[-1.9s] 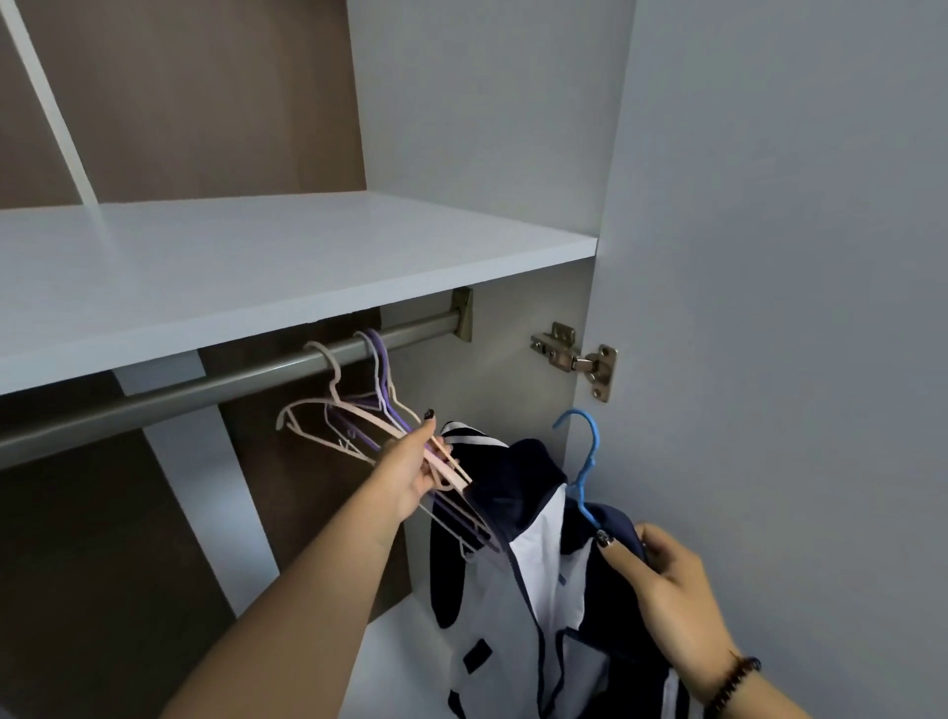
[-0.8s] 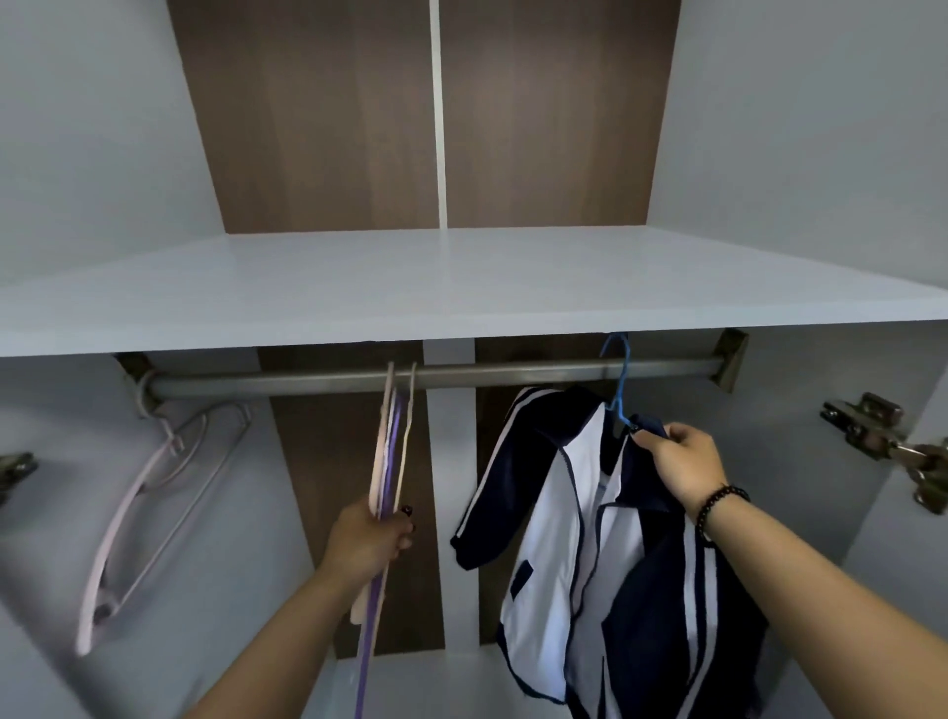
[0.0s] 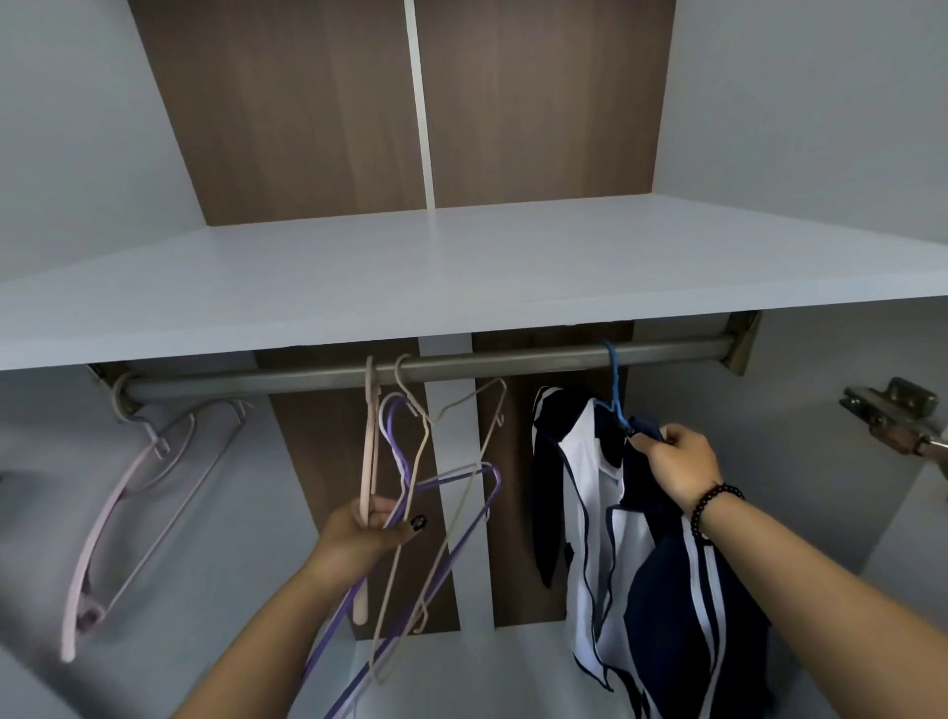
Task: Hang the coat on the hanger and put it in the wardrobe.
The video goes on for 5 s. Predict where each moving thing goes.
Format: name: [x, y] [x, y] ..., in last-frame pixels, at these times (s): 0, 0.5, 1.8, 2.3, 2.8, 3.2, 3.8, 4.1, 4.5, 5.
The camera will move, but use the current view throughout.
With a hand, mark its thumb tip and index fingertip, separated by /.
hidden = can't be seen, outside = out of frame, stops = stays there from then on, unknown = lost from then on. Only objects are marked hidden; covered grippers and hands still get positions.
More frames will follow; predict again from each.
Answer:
navy and white jacket on blue hanger: [637, 549] [615, 550] [615, 542] [607, 541] [630, 555] [636, 536] [597, 520] [576, 537] [585, 570] [598, 614]
bunch of pink and purple hangers: [403, 526] [350, 514] [386, 504] [389, 494] [414, 435] [395, 486] stops
left hand: [415, 529]/[407, 524] [337, 541]/[348, 536] [394, 446]/[410, 447] [405, 424]/[411, 439] [442, 449]/[429, 416] [580, 479]/[539, 451] [494, 449]/[496, 453] [519, 500]/[497, 481] [556, 603]/[564, 539] [505, 701]/[502, 717]
right hand: [633, 438]/[652, 455] [621, 440]/[633, 457] [625, 440]/[637, 455] [623, 438]/[634, 452] [632, 443]/[651, 452] [647, 446]/[668, 441] [571, 572]/[604, 556] [605, 557]/[602, 577] [608, 598]/[615, 639] outside

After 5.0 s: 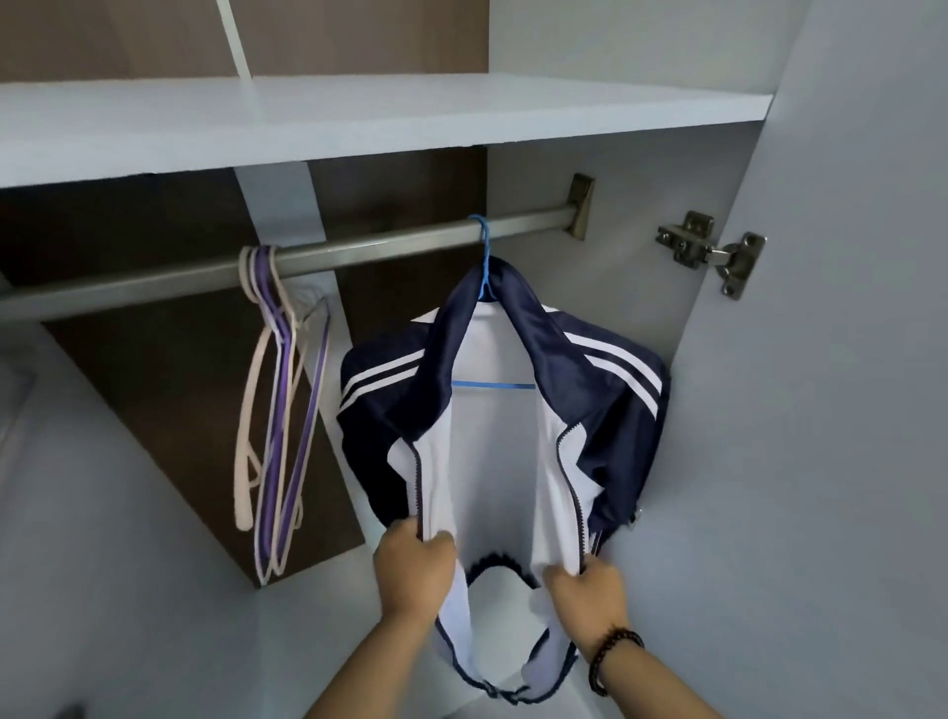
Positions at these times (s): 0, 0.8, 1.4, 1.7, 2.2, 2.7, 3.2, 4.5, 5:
navy and white jacket on blue hanger: [501, 452] [619, 645] outside outside outside outside outside hidden hidden
left hand: [437, 542]/[439, 550] outside outside outside outside outside outside unknown
right hand: [548, 572]/[550, 578] outside outside outside outside outside outside unknown

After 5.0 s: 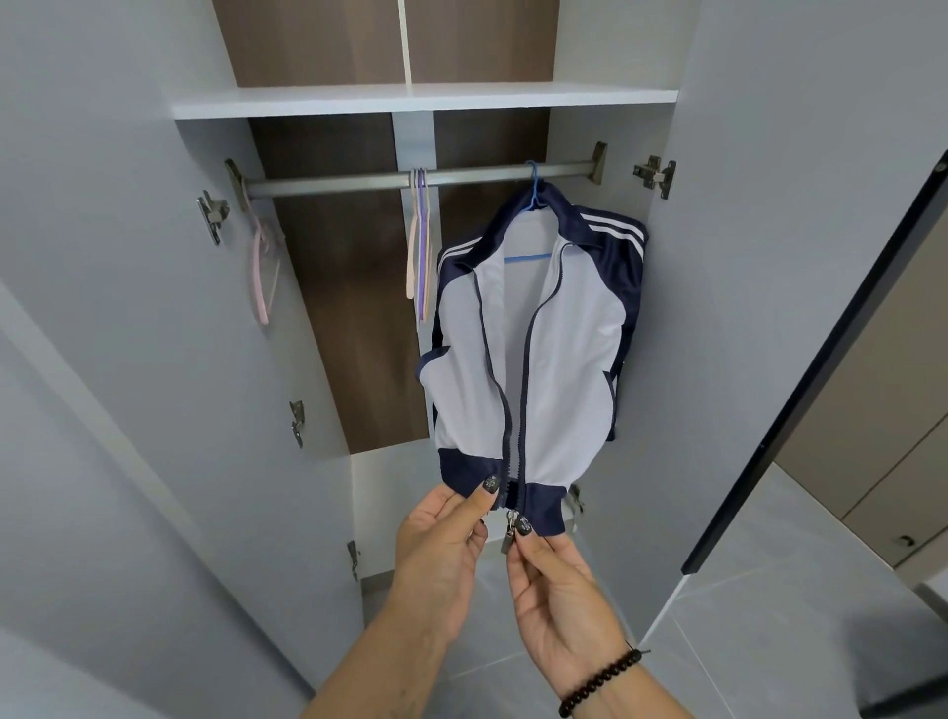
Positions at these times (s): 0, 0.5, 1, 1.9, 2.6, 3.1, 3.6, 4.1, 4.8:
navy and white jacket on blue hanger: [533, 348] [536, 353] [541, 352] [531, 344] [513, 332] [527, 306] [542, 307] [538, 307] [504, 316]
left hand: [496, 491]/[491, 479] [510, 497]/[504, 483] [522, 510]/[517, 509] [490, 514]/[492, 509] [461, 503]/[443, 516] [467, 451]/[464, 444] [469, 457]/[464, 450] [465, 438]/[463, 439] [421, 449]/[433, 446]
right hand: [512, 541]/[513, 509] [521, 537]/[519, 508] [532, 537]/[527, 513] [505, 529]/[484, 545] [482, 485]/[482, 490] [489, 433]/[494, 429] [487, 445]/[497, 434] [495, 465]/[508, 457] [509, 401]/[528, 396]

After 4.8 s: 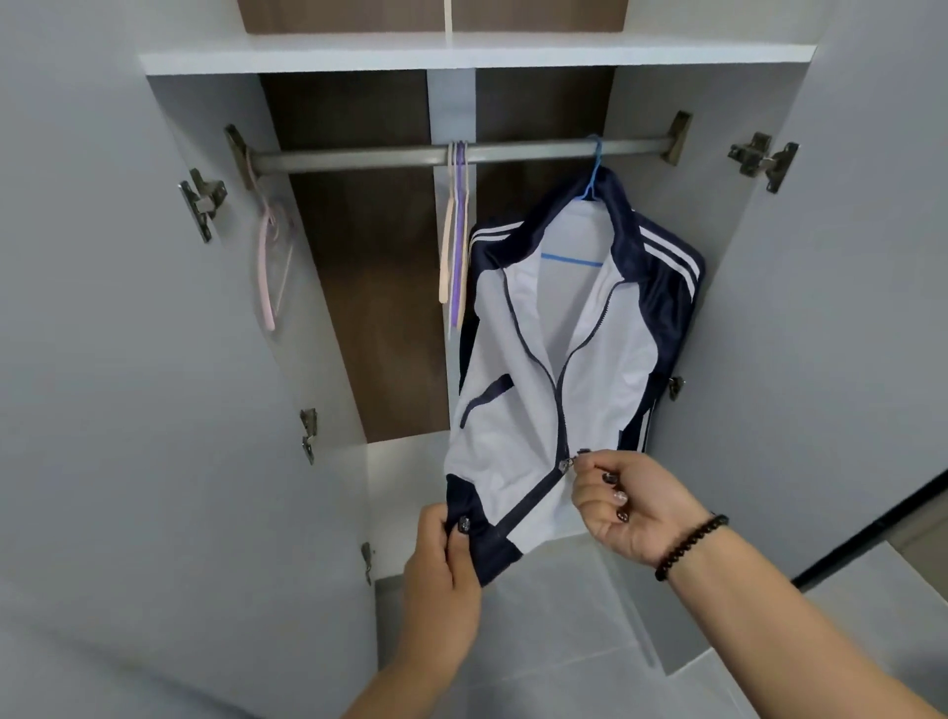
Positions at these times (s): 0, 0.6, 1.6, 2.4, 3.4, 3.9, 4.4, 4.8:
navy and white jacket on blue hanger: [570, 356] [538, 338] [576, 289] [565, 263] [566, 269] [569, 273] stops
left hand: [454, 523]/[471, 524] [438, 504]/[422, 483] [519, 424]/[515, 427] [526, 329]/[510, 333] [544, 307]/[521, 317] [534, 236]/[535, 236] [544, 259]/[545, 253] [531, 269]/[541, 253]
right hand: [572, 472]/[599, 469] [504, 433]/[510, 428] [564, 318]/[570, 314] [548, 285]/[549, 278] [563, 249]/[564, 244] [591, 259]/[592, 271] [591, 268]/[601, 272] [596, 280]/[593, 261]

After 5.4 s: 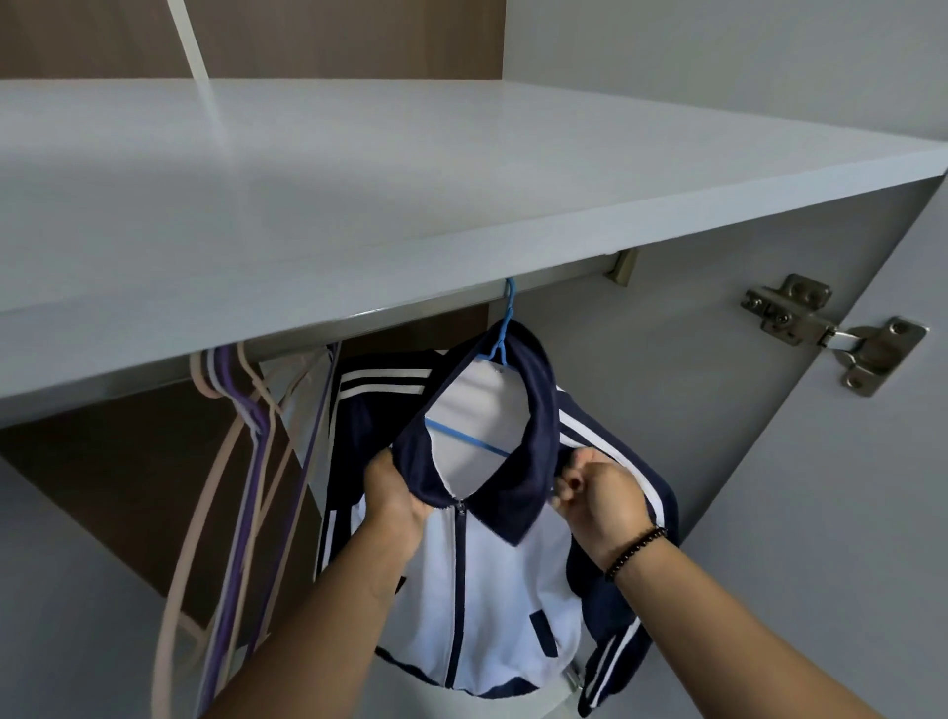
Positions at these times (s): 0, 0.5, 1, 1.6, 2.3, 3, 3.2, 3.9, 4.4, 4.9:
navy and white jacket on blue hanger: [489, 519] [480, 505] [495, 516] [515, 552] [527, 521] [582, 511] [573, 512] [578, 521] stops
left hand: [402, 445]/[428, 433] [440, 415]/[436, 420] [375, 400]/[393, 413] [426, 434]/[451, 429] [439, 458]/[435, 447] [444, 501]/[451, 484] [480, 545]/[483, 527] outside/[653, 689] outside outside
right hand: [576, 491]/[575, 475] [531, 357]/[534, 349] [550, 357]/[545, 349] [536, 363]/[531, 406] [553, 410]/[555, 422] [621, 429]/[625, 407] [629, 481]/[636, 439] outside/[784, 694] outside unknown

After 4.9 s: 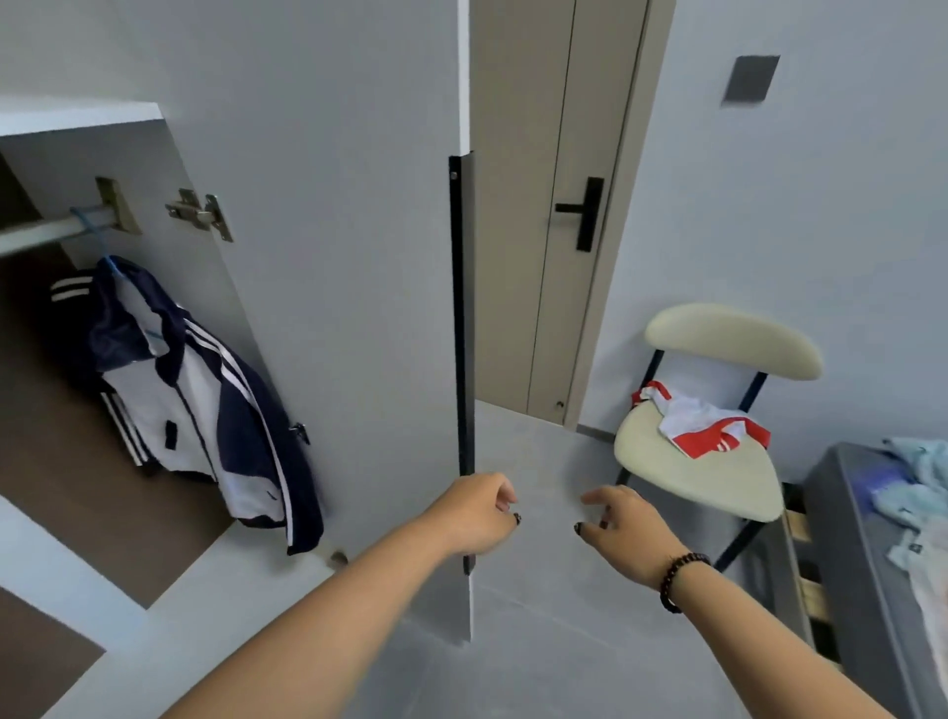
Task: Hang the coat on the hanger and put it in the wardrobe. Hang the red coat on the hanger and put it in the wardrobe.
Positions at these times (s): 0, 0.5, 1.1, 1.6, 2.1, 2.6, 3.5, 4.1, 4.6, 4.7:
red and white jacket: [701, 422] [701, 422] [701, 422] [701, 422] [702, 419] [700, 419] [702, 373] [685, 318] [653, 324] [652, 340]
left hand: [513, 512]/[516, 500] [710, 454]/[707, 442] [724, 380]/[728, 372] [717, 345]/[718, 342] [705, 347]/[701, 345] [708, 368]/[703, 366] [728, 343]/[683, 335] [700, 272]/[710, 270] [717, 221]/[682, 226] [731, 254]/[688, 256]
right hand: [576, 519]/[579, 496] [784, 481]/[780, 460] [792, 410]/[791, 406] [768, 377]/[765, 379] [742, 383]/[735, 388] [728, 400]/[723, 401] [717, 331]/[720, 324] [728, 261]/[717, 247] [697, 287]/[710, 293] [697, 283]/[716, 290]

